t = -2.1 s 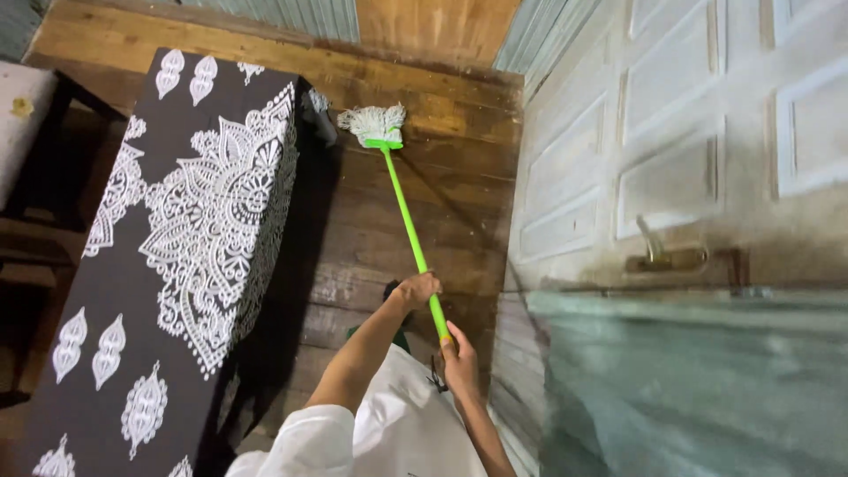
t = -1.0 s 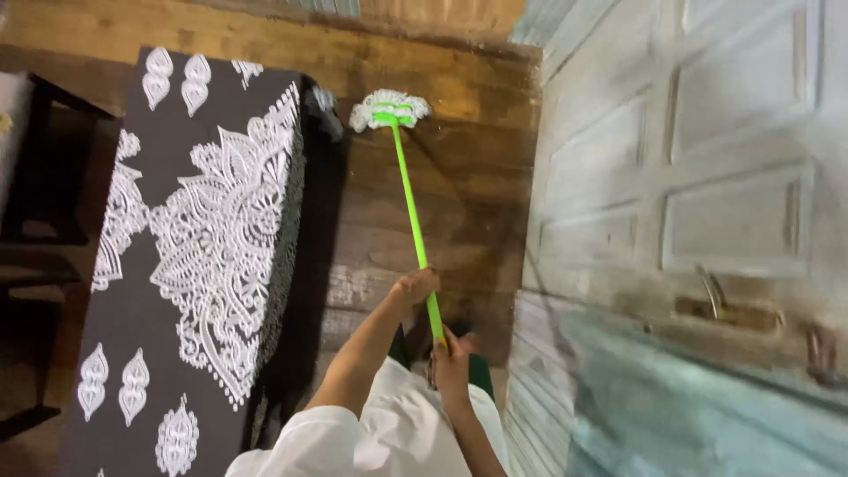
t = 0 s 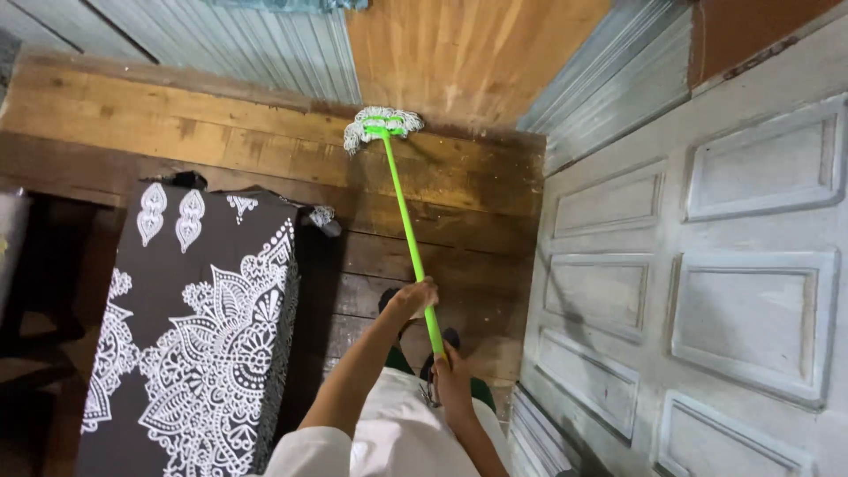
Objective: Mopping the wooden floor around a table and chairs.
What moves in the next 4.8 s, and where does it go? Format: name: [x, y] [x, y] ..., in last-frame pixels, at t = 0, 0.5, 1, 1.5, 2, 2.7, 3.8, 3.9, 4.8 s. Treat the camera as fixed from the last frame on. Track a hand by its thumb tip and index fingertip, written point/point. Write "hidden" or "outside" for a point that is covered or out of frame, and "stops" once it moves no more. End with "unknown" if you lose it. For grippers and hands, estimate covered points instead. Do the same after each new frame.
green-handled string mop: [404, 215] [397, 229] [394, 302] [369, 397] outside outside [391, 312] [395, 299] [400, 243]
left hand: [420, 303]/[423, 302] [414, 319]/[418, 315] [414, 393]/[419, 392] [384, 471]/[386, 470] outside outside [398, 392]/[397, 391] [404, 372]/[402, 371] [413, 320]/[415, 318]
right hand: [437, 355]/[439, 339] [429, 373]/[429, 357] [418, 469]/[421, 445] outside outside outside [395, 472]/[410, 448] [400, 447]/[415, 425] [414, 381]/[423, 360]

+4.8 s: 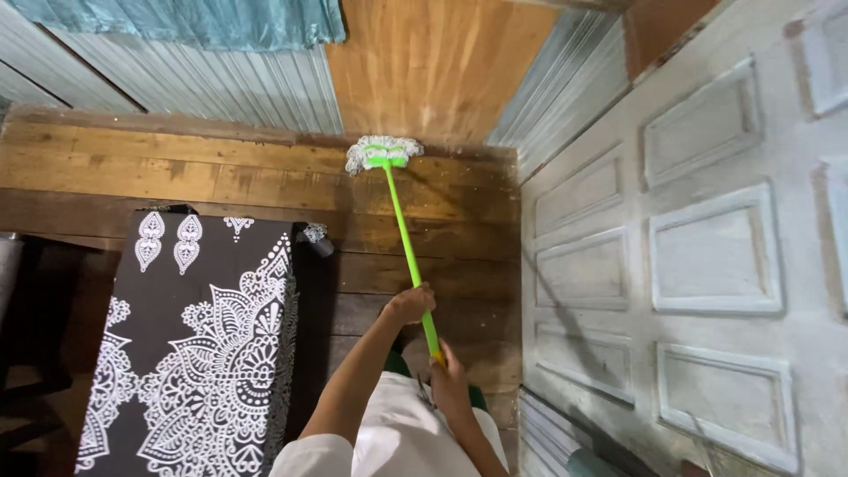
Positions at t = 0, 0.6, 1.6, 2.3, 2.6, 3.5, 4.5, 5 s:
green-handled string mop: [404, 235] [408, 324] outside outside [405, 422] [421, 264] [420, 255] [405, 346]
left hand: [424, 310]/[425, 308] [433, 394]/[433, 388] outside outside outside [436, 344]/[438, 343] [446, 332]/[446, 330] [423, 418]/[428, 416]
right hand: [432, 355]/[438, 338] [431, 463]/[439, 437] outside outside outside [450, 402]/[450, 384] [456, 393]/[457, 373] outside

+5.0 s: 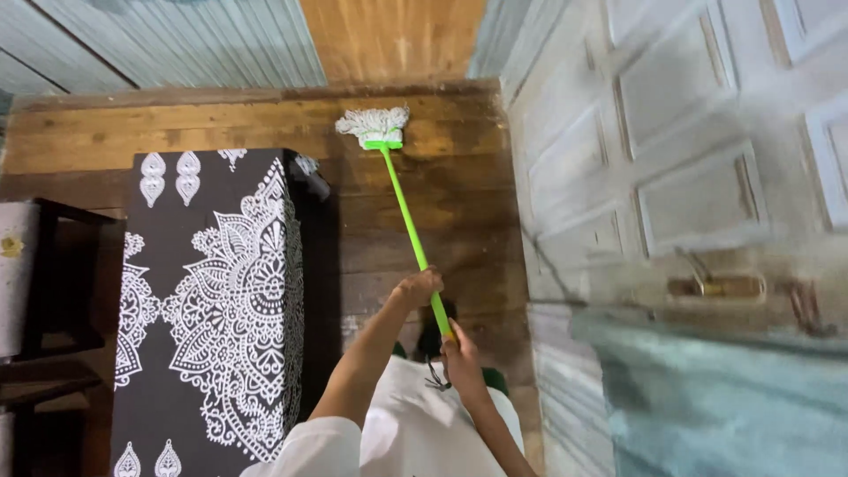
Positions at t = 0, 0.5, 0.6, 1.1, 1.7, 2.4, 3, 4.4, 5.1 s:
green-handled string mop: [405, 215] [401, 273] [400, 292] [424, 365] [413, 351] [401, 239] [410, 152] [416, 228] [411, 332]
left hand: [431, 293]/[435, 289] [422, 363]/[429, 360] [418, 381]/[429, 379] [441, 453]/[456, 442] [430, 431]/[443, 430] [421, 306]/[415, 317] [438, 220]/[438, 222] [425, 284]/[434, 290] [420, 422]/[422, 424]
right hand: [442, 331]/[448, 317] [428, 433]/[437, 408] [430, 456]/[438, 429] outside outside [422, 370]/[421, 360] [451, 258]/[451, 255] [444, 369]/[445, 353] outside

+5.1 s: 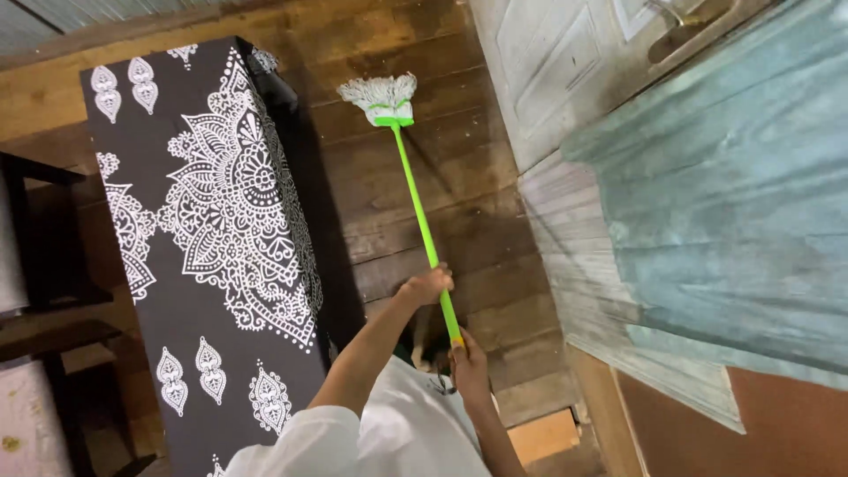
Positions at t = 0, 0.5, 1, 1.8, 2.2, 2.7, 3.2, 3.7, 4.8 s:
green-handled string mop: [416, 200] [424, 224] [411, 187] [406, 58] [402, 39] [406, 85] [408, 175] [423, 226] [414, 63]
left hand: [441, 292]/[443, 293] [449, 309]/[458, 311] [424, 261]/[434, 257] [426, 144]/[424, 145] [421, 133]/[424, 133] [427, 161]/[423, 166] [426, 274]/[429, 272] [432, 308]/[436, 313] [416, 154]/[418, 153]
right hand: [456, 343]/[454, 328] [465, 369]/[459, 369] [435, 313]/[429, 320] [432, 153]/[426, 163] [430, 133]/[430, 142] [430, 204]/[424, 207] [433, 315]/[426, 311] [439, 374]/[435, 376] [419, 165]/[412, 171]

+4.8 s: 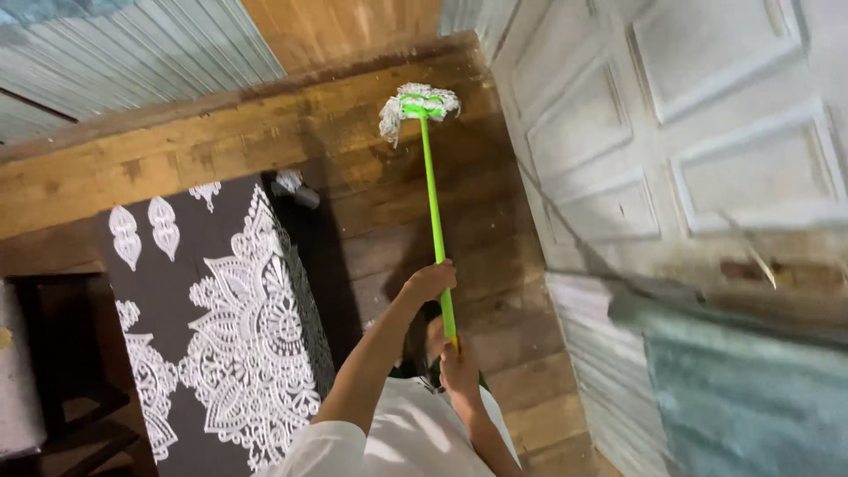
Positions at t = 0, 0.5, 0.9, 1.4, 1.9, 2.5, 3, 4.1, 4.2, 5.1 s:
green-handled string mop: [433, 199] [430, 141] [425, 172] [428, 247] [441, 351] [446, 367] [445, 294] [446, 126] [445, 126] [464, 189]
left hand: [438, 285]/[440, 284] [443, 226]/[445, 226] [439, 267]/[442, 266] [434, 342]/[442, 342] [449, 439]/[459, 437] [455, 457]/[459, 457] [450, 383]/[452, 385] [456, 222]/[458, 222] [456, 218]/[456, 219] [481, 273]/[479, 272]
right hand: [447, 338]/[440, 342] [449, 267]/[446, 275] [444, 316]/[441, 321] [443, 413]/[436, 418] outside outside [463, 462]/[456, 459] [467, 244]/[462, 259] [462, 240]/[458, 253] [506, 329]/[503, 343]

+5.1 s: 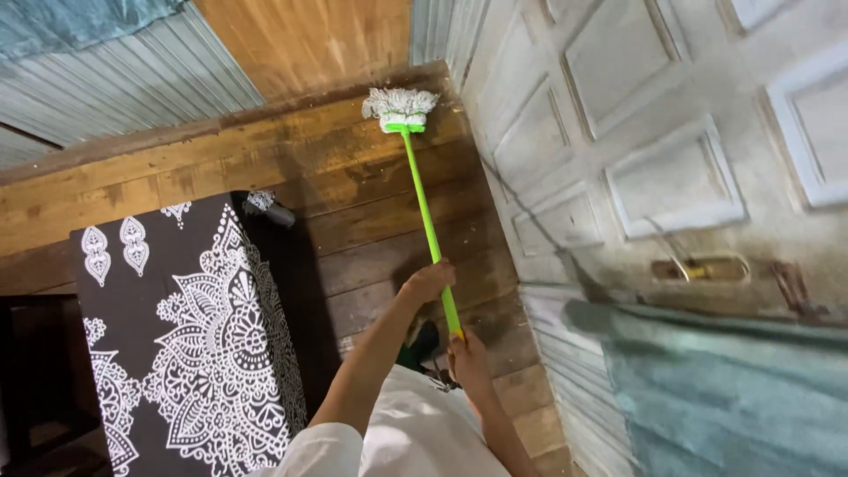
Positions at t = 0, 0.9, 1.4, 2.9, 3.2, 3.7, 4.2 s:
green-handled string mop: [423, 200] [413, 360] [437, 398] [426, 168] [420, 135] [414, 132] [426, 176]
left hand: [441, 281]/[439, 280] [425, 454]/[430, 454] outside [451, 250]/[452, 248] [441, 218]/[445, 214] [441, 207]/[442, 207] [461, 238]/[459, 244]
right hand: [453, 333]/[451, 346] outside outside [465, 287]/[462, 292] [460, 242]/[458, 249] [454, 238]/[451, 245] [484, 303]/[481, 298]

